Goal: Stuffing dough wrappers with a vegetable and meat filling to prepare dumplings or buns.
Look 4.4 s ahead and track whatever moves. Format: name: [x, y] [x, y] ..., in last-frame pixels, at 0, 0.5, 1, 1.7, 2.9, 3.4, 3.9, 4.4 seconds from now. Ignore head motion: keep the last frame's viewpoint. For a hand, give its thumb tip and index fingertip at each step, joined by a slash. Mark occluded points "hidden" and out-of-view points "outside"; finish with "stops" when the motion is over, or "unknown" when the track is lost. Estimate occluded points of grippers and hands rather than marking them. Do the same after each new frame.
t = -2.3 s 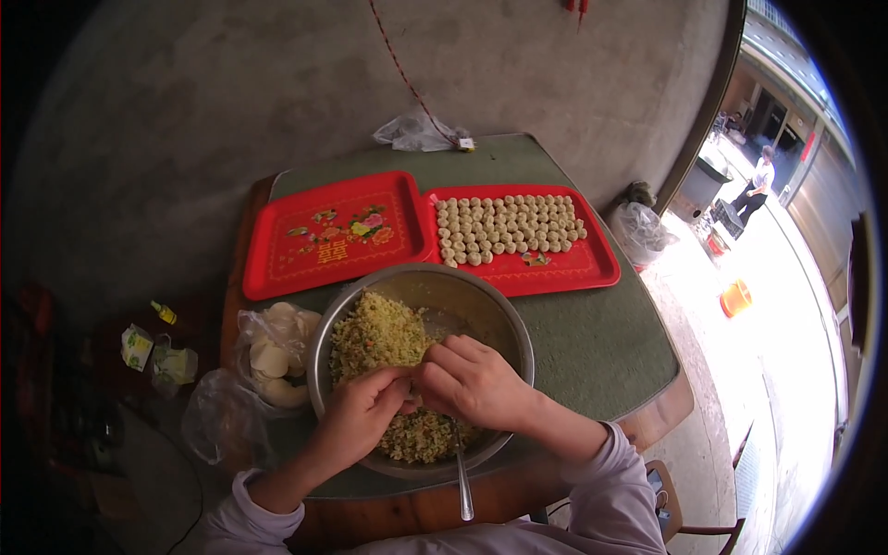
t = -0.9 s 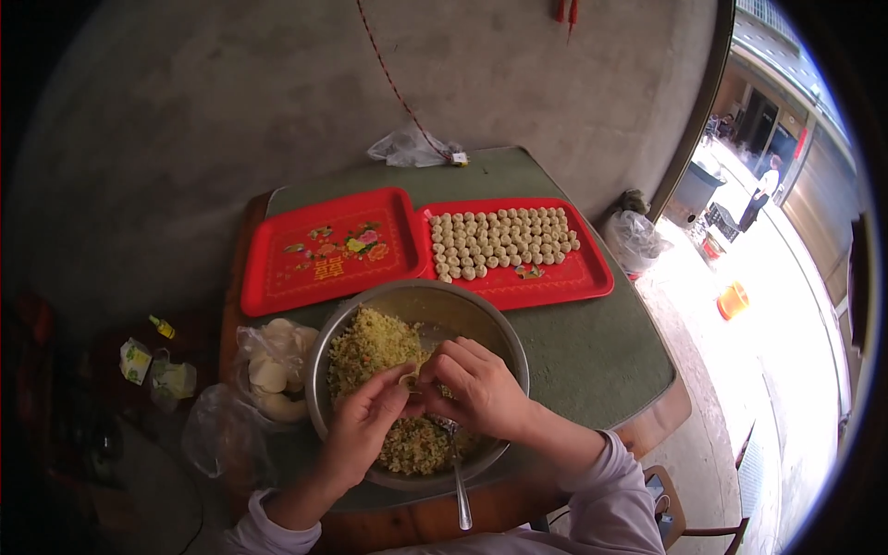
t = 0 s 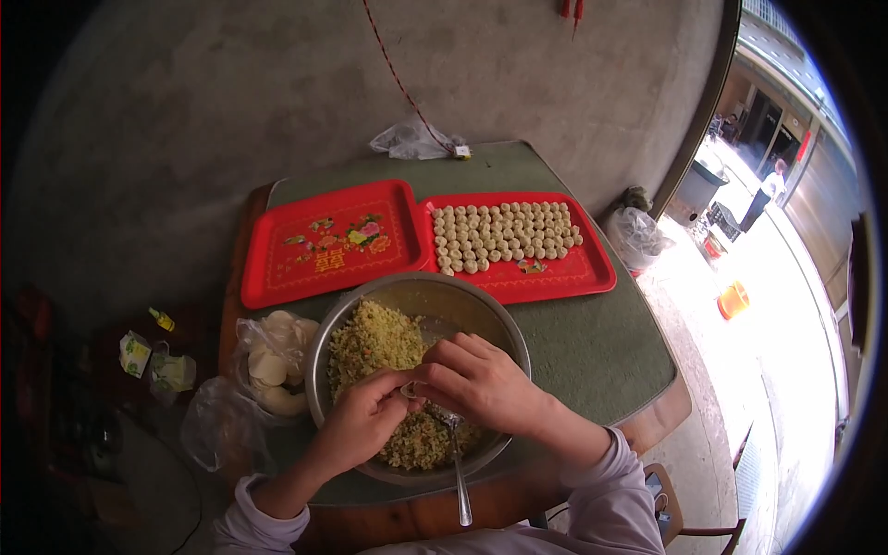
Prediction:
small filled dough dumpling: [412, 391] [416, 384] [410, 382] [413, 383] [417, 373] [421, 367] stops
left hand: [402, 395]/[420, 377] [408, 401]/[426, 375] [401, 386]/[413, 362] [406, 388]/[413, 353] [404, 379]/[405, 367] stops
right hand: [430, 396]/[437, 379] [431, 392]/[434, 380] [429, 388]/[432, 375] [430, 389]/[427, 373] [434, 378]/[437, 364] stops

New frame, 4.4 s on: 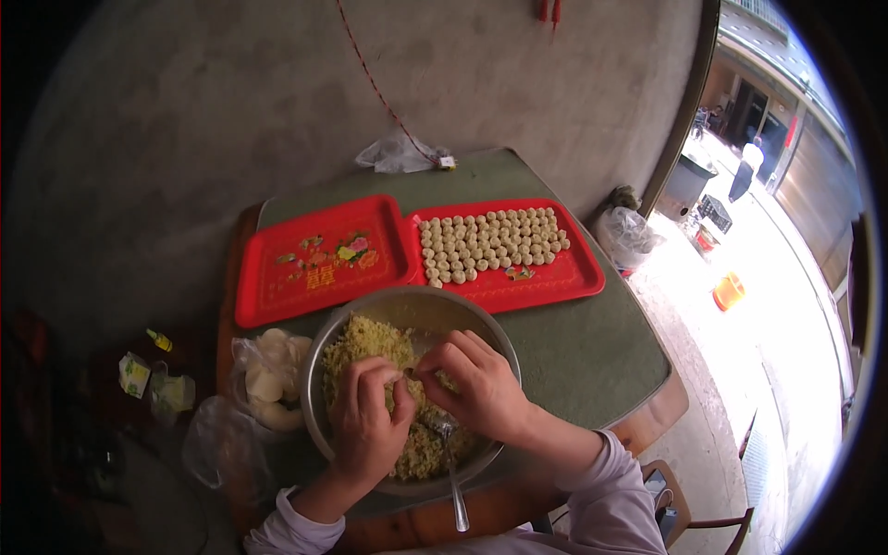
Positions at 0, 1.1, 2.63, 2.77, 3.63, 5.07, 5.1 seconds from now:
left hand: [400, 384]/[395, 372] [402, 382]/[410, 361] [408, 382]/[408, 370] [410, 383]/[407, 369] [408, 380]/[405, 364] [401, 392]/[396, 372] [401, 392]/[395, 372]

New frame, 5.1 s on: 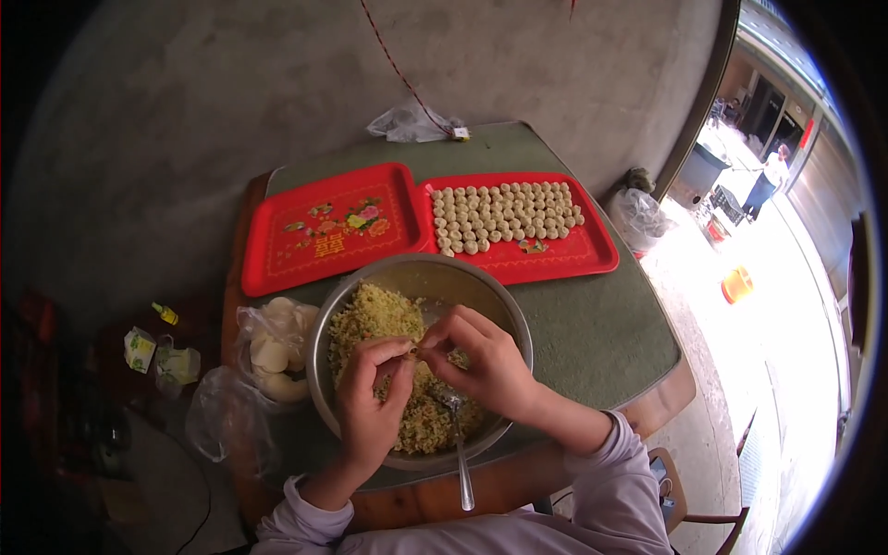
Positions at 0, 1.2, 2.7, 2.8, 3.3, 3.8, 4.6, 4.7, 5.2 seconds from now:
small filled dough dumpling: [415, 351] [410, 357] [409, 373] [410, 373] [415, 375] [415, 375] [415, 366] stops
left hand: [408, 365]/[403, 345] [407, 371]/[405, 344] [403, 377]/[407, 360] [406, 378]/[411, 362] [408, 379]/[415, 361] [407, 376]/[413, 363] [400, 365]/[415, 349] [397, 364]/[412, 347] [414, 377]/[405, 345]
right hand: [429, 357]/[433, 345] [426, 359]/[430, 347] [440, 377]/[432, 361] [445, 381]/[435, 366] [436, 383]/[435, 366] [437, 387]/[440, 372] [446, 352]/[452, 343] [443, 358]/[447, 347] [436, 368]/[437, 353]

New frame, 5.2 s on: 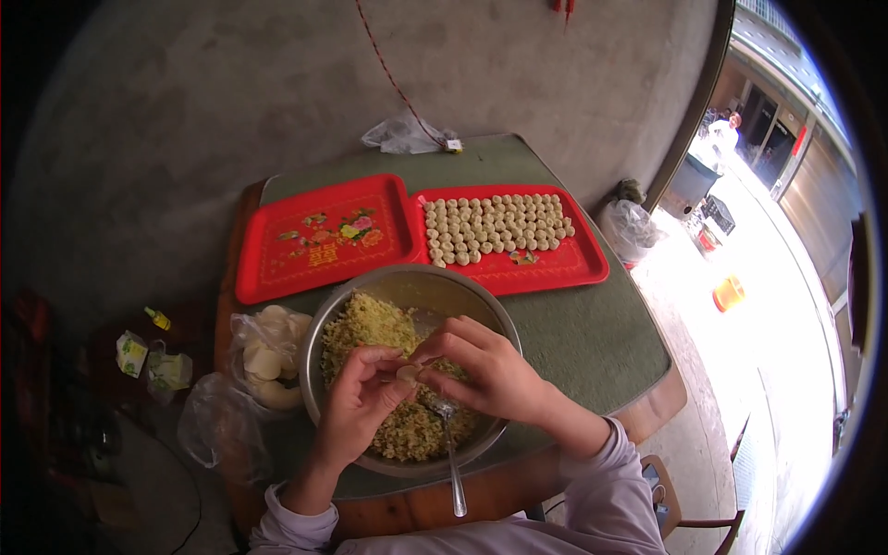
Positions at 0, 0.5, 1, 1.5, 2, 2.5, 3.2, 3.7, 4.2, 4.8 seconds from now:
small filled dough dumpling: [408, 376] [402, 373] [410, 392] [409, 399] [408, 401] [412, 385] [386, 393] [387, 395] [381, 395] [379, 401]
left hand: [407, 385]/[399, 354] [387, 372]/[400, 356] [401, 384]/[415, 380] [405, 399]/[421, 393] [407, 401]/[418, 398] [393, 384]/[408, 370] [373, 347]/[411, 333] [369, 342]/[410, 320] [354, 339]/[397, 314] [346, 338]/[394, 314]
right hand: [429, 377]/[430, 361] [434, 365]/[433, 354] [435, 403]/[436, 389] [432, 406]/[430, 395] [437, 405]/[428, 387] [424, 404]/[419, 377] [403, 392]/[393, 377] [395, 387]/[389, 379] [394, 410]/[378, 381] [398, 411]/[380, 387]

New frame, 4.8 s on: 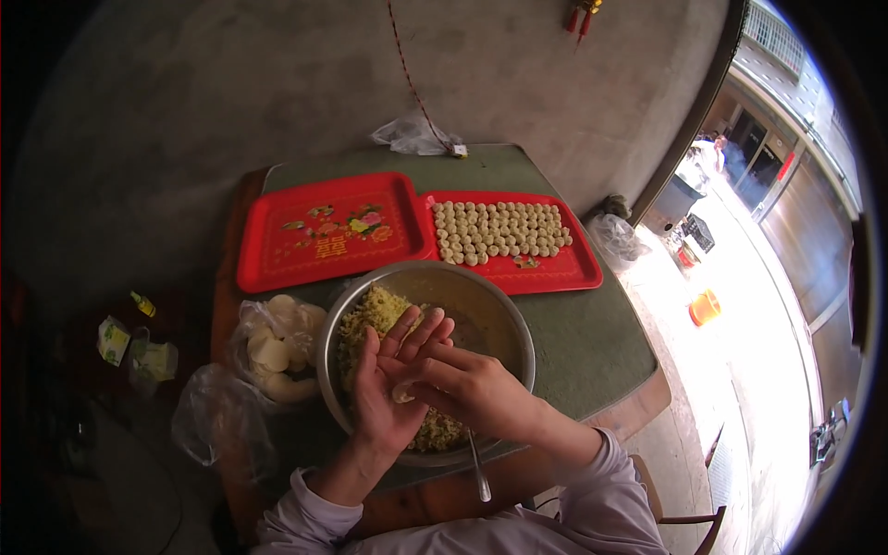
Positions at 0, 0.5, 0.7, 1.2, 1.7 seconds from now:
left hand: [367, 330]/[416, 307] [378, 334]/[428, 317] [384, 335]/[430, 324] [379, 332]/[426, 326] [357, 324]/[402, 313]
right hand: [422, 401]/[406, 378] [415, 394]/[409, 380] [419, 396]/[407, 381] [410, 405]/[403, 389] [443, 374]/[439, 352]

